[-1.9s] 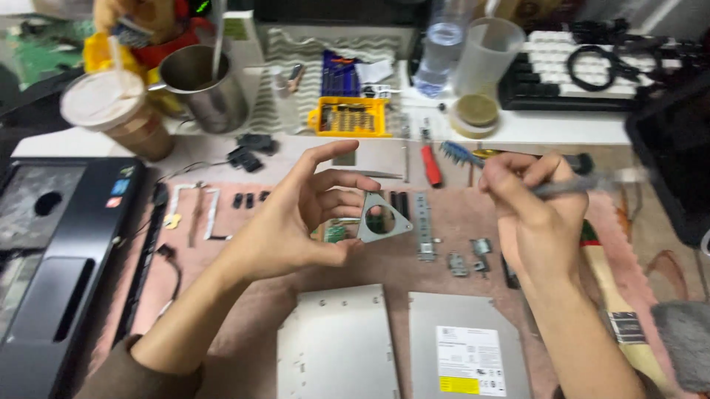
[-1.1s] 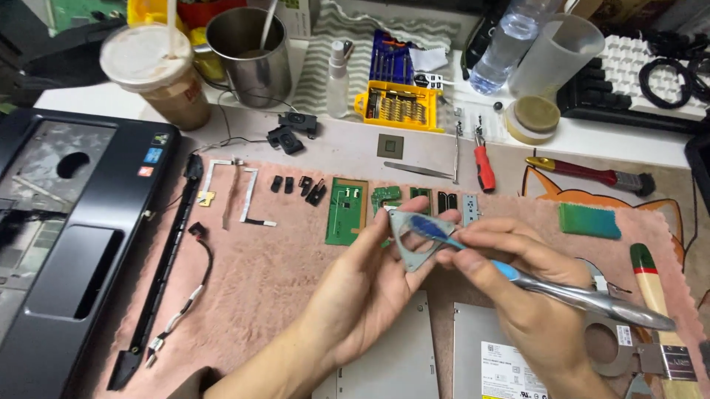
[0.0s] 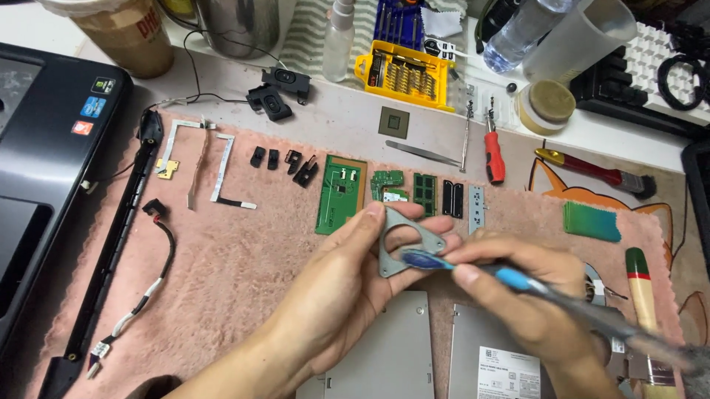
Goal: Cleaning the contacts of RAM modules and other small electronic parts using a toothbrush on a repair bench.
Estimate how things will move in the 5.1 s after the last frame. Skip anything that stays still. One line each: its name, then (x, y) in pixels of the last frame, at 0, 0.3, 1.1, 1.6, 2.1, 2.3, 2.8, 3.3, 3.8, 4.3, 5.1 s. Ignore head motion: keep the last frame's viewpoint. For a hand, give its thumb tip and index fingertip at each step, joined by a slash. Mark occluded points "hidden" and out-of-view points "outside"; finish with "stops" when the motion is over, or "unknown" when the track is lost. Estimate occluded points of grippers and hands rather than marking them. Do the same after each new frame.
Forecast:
blue and silver toothbrush: (538, 289) (546, 282) (506, 319) (514, 318) (508, 310) (504, 301) (511, 306) (522, 298) (506, 318) (522, 295) outside
triangular metal bracket with round hole: (404, 242) (400, 241) (389, 233) (389, 230) (410, 243) (410, 245) (410, 249) (399, 242) (377, 226) (398, 243) (516, 216)
left hand: (379, 204)/(421, 214) (374, 203)/(417, 216) (361, 207)/(375, 214) (356, 204)/(401, 177) (367, 203)/(448, 189) (371, 213)/(445, 191) (374, 226)/(434, 188) (369, 212)/(416, 182) (356, 196)/(396, 173) (387, 208)/(425, 192) (577, 268)/(565, 170)
right hand: (461, 276)/(453, 259) (467, 269)/(461, 256) (430, 298)/(429, 287) (439, 285)/(443, 277) (439, 281)/(442, 269) (435, 266)/(443, 251) (439, 268)/(437, 257) (456, 253)/(456, 241) (435, 275)/(440, 280) (461, 247)/(464, 250) outside

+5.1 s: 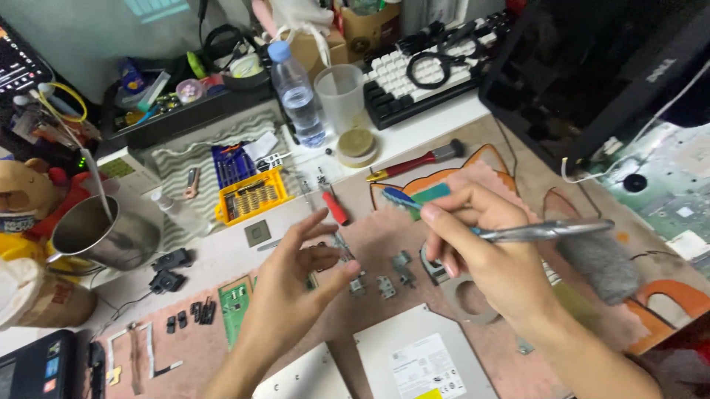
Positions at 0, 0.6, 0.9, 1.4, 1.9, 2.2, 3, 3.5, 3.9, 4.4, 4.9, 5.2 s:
blue and silver toothbrush: (490, 235) (571, 285) (563, 287) (554, 289) (549, 301) (543, 306) outside outside outside outside outside outside
triangular metal bracket with round hole: (343, 246) (362, 234) (371, 227) (374, 233) stops
small flat metal hinge plate: (386, 287) (386, 287) (386, 287) (386, 287) (386, 287) (380, 285) (320, 378) (299, 398) outside (300, 397) outside (294, 390)
left hand: (354, 269)/(326, 210) (370, 256)/(360, 198) (369, 250)/(366, 195) (388, 305)/(378, 237) (386, 311)/(378, 251) (375, 313)/(379, 254) outside/(282, 360) outside/(223, 375) outside/(199, 385) outside/(209, 378) outside/(272, 388) outside/(254, 386)
right hand: (427, 212)/(428, 226) (511, 256)/(509, 265) (504, 257)/(498, 265) (493, 259)/(489, 266) (485, 271)/(486, 279) (480, 279)/(478, 282) (370, 389)/(370, 381) outside outside outside outside outside

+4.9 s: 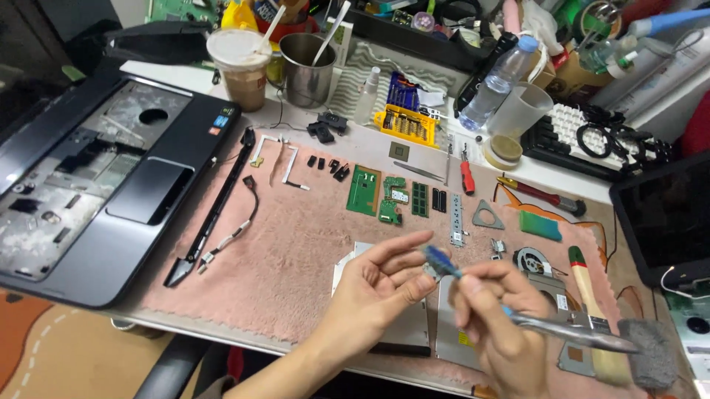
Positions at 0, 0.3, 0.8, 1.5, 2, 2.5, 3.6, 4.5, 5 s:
blue and silver toothbrush: (519, 319) (508, 316) (492, 312) (491, 312) (497, 314) (491, 316) (495, 336) (604, 358) (610, 358)
small flat metal hinge plate: (432, 267) (429, 252) (424, 245) (419, 251) (422, 253) (423, 252) (420, 255) (493, 239) (486, 244)
left hand: (431, 285)/(432, 235) (431, 272)/(426, 224) (415, 267)/(405, 209) (420, 276)/(394, 200) (417, 275)/(399, 200) (415, 271)/(399, 206) (427, 270)/(430, 236) (496, 246)/(517, 212) (502, 259)/(515, 222)
right hand: (467, 284)/(460, 281) (467, 278)/(462, 276) (453, 268)/(456, 262) (449, 275)/(445, 272) (453, 272)/(449, 270) (451, 273)/(452, 265) (453, 293)/(452, 288) (572, 307)/(565, 305) (580, 310)/(575, 304)

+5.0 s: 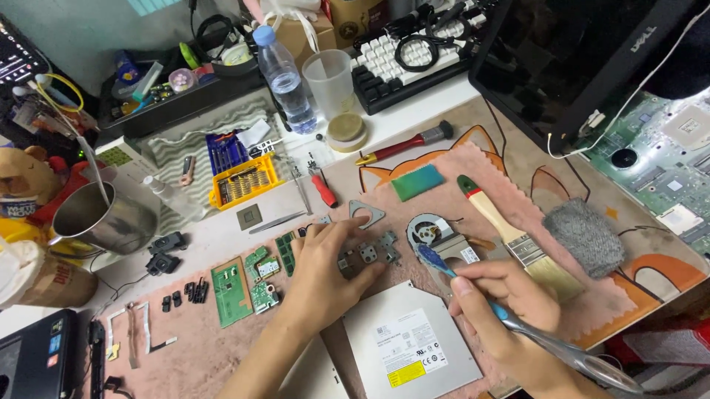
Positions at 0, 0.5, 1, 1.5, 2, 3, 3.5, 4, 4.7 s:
blue and silver toothbrush: (513, 321) (511, 318) (476, 350) (447, 375) (448, 365) (432, 378) (436, 366) (440, 336) (431, 380)
small angled metal hinge: (389, 247) (387, 243) (358, 312) (321, 338) (325, 338) (352, 337) (350, 335) (338, 351) (342, 329)
left hand: (381, 268)/(370, 221) (388, 266)/(370, 202) (336, 338)/(308, 269) (283, 380)/(269, 307) (291, 370)/(271, 305) (328, 375)/(272, 328) (319, 365)/(288, 308) (307, 388)/(308, 307) (305, 370)/(275, 307)
right hand: (458, 288)/(457, 278) (458, 287)/(457, 277) (414, 321)/(412, 321) (373, 351)/(372, 347) (375, 349)/(375, 348) (371, 344)/(377, 349) (374, 349)/(371, 341) (382, 347)/(413, 349) (369, 362)/(398, 385)

